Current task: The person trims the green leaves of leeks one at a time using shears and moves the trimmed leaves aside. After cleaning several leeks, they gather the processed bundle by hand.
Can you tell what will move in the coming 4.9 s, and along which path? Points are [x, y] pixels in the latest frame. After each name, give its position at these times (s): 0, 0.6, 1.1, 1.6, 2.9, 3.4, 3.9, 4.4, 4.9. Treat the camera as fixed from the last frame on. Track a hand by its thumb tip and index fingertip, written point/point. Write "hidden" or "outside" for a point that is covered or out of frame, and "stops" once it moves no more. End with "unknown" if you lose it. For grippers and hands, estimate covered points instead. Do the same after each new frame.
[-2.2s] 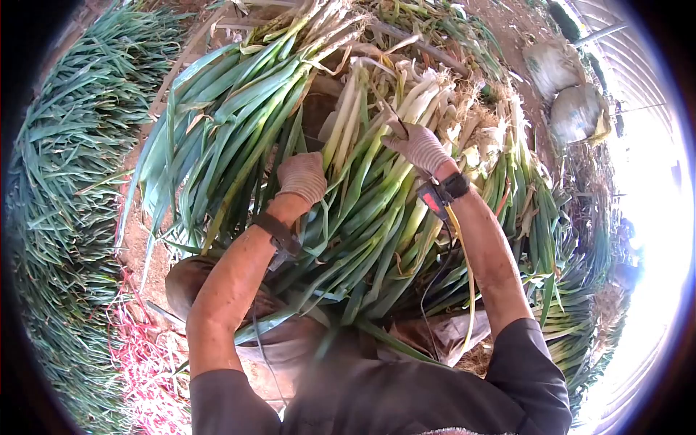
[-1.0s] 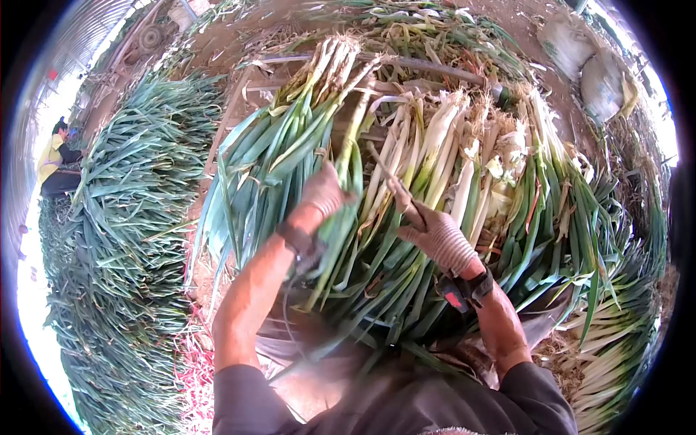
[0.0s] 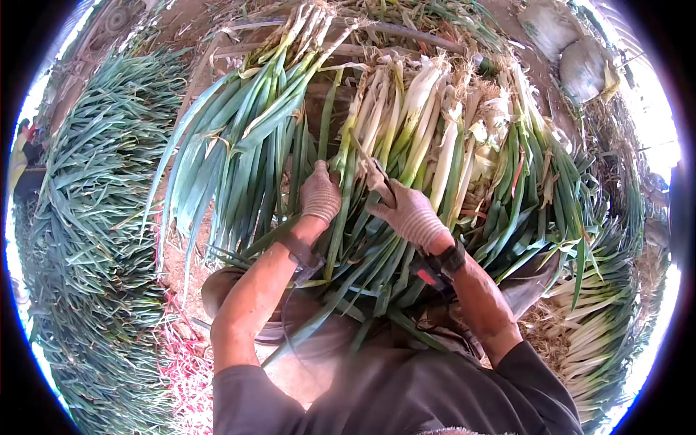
narrow metal trimming shears: [376, 177] [377, 124] [377, 123] [373, 197] [383, 129] [386, 152] [372, 211] [352, 177] [343, 145]
long leek with a pale stalk: [340, 161] [344, 156] [338, 157] [335, 158] [363, 171] [330, 143] hidden hidden hidden
slender leek: hidden hidden hidden hidden [298, 78] [321, 103] [329, 158] [322, 149] [324, 152]
left hand: [336, 172]/[326, 169] [337, 171]/[328, 168] [333, 165]/[326, 163] [328, 160]/[322, 162] [364, 195]/[353, 197] [316, 135]/[309, 120] [341, 191]/[322, 169] [334, 188]/[317, 170] [335, 190]/[314, 169]
right hand: [368, 207]/[391, 198] [365, 143]/[388, 142] [368, 145]/[388, 148] [373, 234]/[388, 210] [380, 167]/[392, 158] [381, 183]/[397, 172] [374, 251]/[390, 229] [350, 210]/[369, 196] [340, 173]/[359, 161]

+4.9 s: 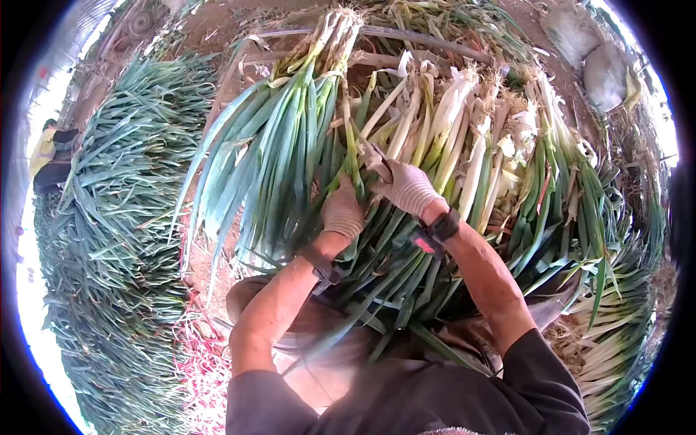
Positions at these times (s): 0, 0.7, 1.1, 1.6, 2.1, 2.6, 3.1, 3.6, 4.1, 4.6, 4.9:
narrow metal trimming shears: [373, 159] [366, 111] [384, 136] [390, 158] [404, 184] [415, 205] [390, 221] [377, 186] [376, 172] [375, 143] [375, 112]
slender leek: [353, 165] [357, 162] [392, 183] [378, 151] [378, 151] [378, 151] [378, 151] [378, 151] [378, 151] hidden hidden
thick leek with green leaves: hidden hidden hidden [327, 85] [341, 110] [345, 152] [350, 151] stops
left hand: [363, 203]/[344, 181] [365, 210]/[344, 176] [382, 219]/[380, 194] [321, 108]/[319, 101] [331, 138]/[322, 122] [343, 186]/[327, 161] [357, 178]/[333, 165] [351, 170]/[338, 161] [350, 167]/[341, 155] [351, 168]/[340, 143] [351, 171]/[341, 147]
right hand: [370, 187]/[389, 175] [356, 127]/[375, 128] [387, 163]/[397, 160] [387, 187]/[394, 173] [402, 225]/[410, 205] [414, 241]/[429, 223] [386, 259]/[404, 237] [370, 216]/[391, 206] [370, 202]/[390, 192] [369, 170]/[385, 158] [365, 131]/[381, 127]

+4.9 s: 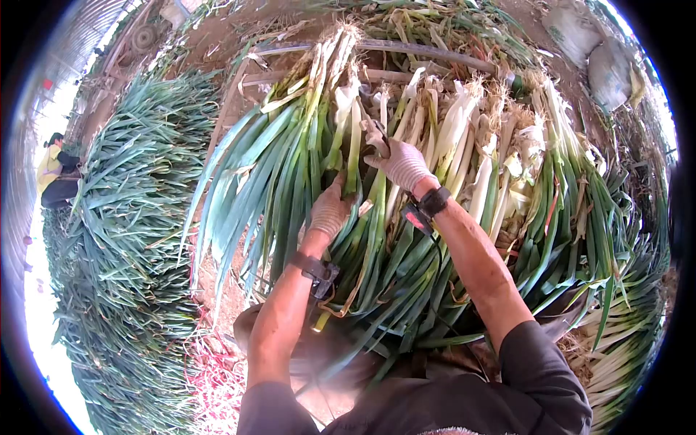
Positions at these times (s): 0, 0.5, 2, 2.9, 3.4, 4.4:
narrow metal trimming shears: [375, 137] [378, 109] [390, 233] [369, 141] [380, 162] [375, 224]
thick leek with green leaves: [352, 172] [361, 174] [377, 184] [377, 184] hidden hidden
thin leek: hidden hidden [355, 179] [353, 179] [380, 203] [402, 187]
left hand: [353, 198]/[342, 173] [364, 201]/[354, 174] [357, 201]/[345, 206] [357, 202]/[346, 202] [387, 215]/[371, 203] [349, 205]/[328, 191]
right hand: [366, 159]/[383, 152] [370, 129]/[386, 127] [388, 271]/[406, 254] [367, 165]/[383, 158] [381, 196]/[390, 182] [371, 260]/[390, 242]

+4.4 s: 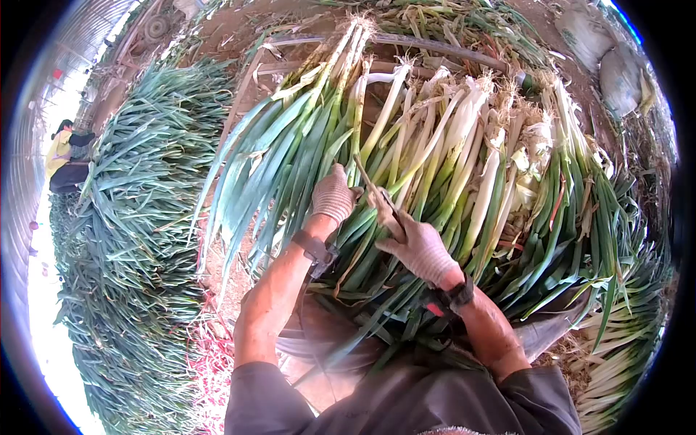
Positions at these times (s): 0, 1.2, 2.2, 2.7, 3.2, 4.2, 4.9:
narrow metal trimming shears: [384, 209] [379, 117] [414, 104] [372, 160] [406, 151] [391, 184] [385, 112]
slender leek: [353, 152] [361, 156] [407, 178] hidden hidden hidden hidden
pair of leeks: hidden hidden hidden [334, 106] [328, 106] [360, 163] [362, 159]
left hand: [359, 190]/[340, 176] [364, 191]/[344, 173] [400, 216]/[390, 200] [322, 157]/[308, 138] [322, 147]/[301, 127] [364, 208]/[345, 186] [364, 211]/[351, 187]
right hand: [379, 243]/[398, 228] [367, 135]/[386, 135] [404, 123]/[417, 129] [368, 187]/[385, 180] [397, 185]/[410, 174] [385, 215]/[403, 205] [374, 131]/[393, 132]

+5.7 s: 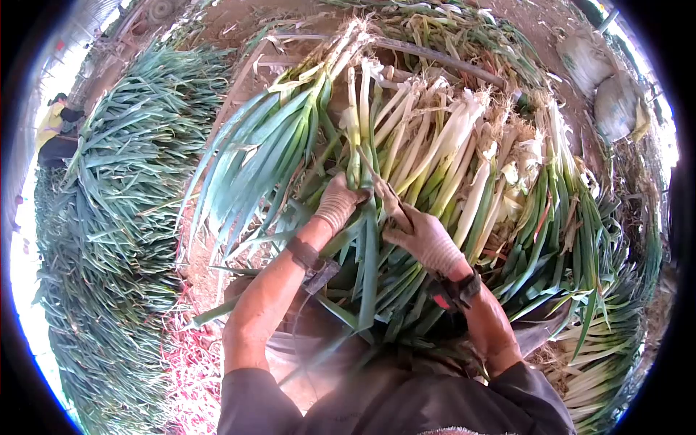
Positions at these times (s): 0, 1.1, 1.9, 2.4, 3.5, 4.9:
narrow metal trimming shears: [388, 199] [378, 142] [400, 181] [406, 206] [382, 116] [387, 175]
left hand: [369, 192]/[357, 183] [371, 201]/[357, 188] [376, 201]/[359, 189] [373, 199]/[356, 188] [382, 200]/[368, 180] [329, 178]/[314, 156]
right hand: [385, 234]/[400, 220] [368, 164]/[383, 155] [398, 212]/[414, 203] [399, 234]/[417, 224] [373, 132]/[391, 135] [379, 213]/[393, 191]

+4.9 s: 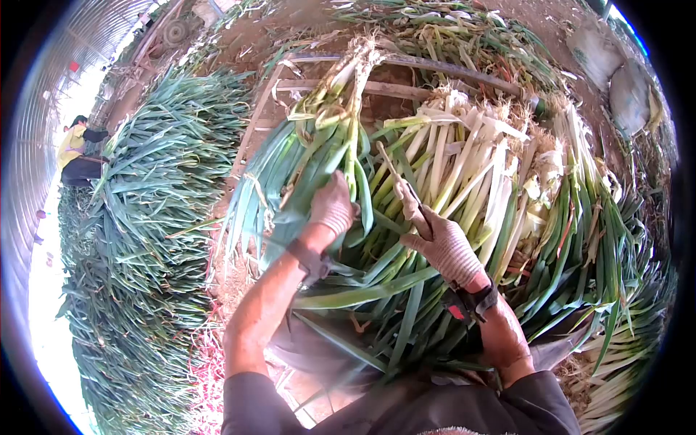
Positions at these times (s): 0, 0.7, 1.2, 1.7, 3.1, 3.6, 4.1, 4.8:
narrow metal trimming shears: [409, 202] [389, 218] [382, 187] [372, 142] [379, 170] [385, 176] [392, 197] [385, 200]
long leek with a pale stalk: [351, 152] [356, 188] [353, 187] [353, 180] [406, 172] stops
leafy leek with a dry outer leaf: hidden hidden hidden hidden [344, 119] [344, 127] [347, 154] [356, 180]
left hand: [354, 204]/[338, 184] [365, 231]/[351, 209] [364, 229]/[351, 210] [366, 230]/[351, 207] [325, 164]/[323, 155] [335, 164]/[325, 156] [350, 195]/[328, 183] [357, 213]/[337, 195]
right hand: [402, 241]/[415, 217] [387, 253]/[408, 238] [375, 215]/[398, 208] [366, 167]/[387, 163] [376, 198]/[394, 189] [384, 207]/[399, 194] [389, 232]/[406, 214] [378, 230]/[401, 222]

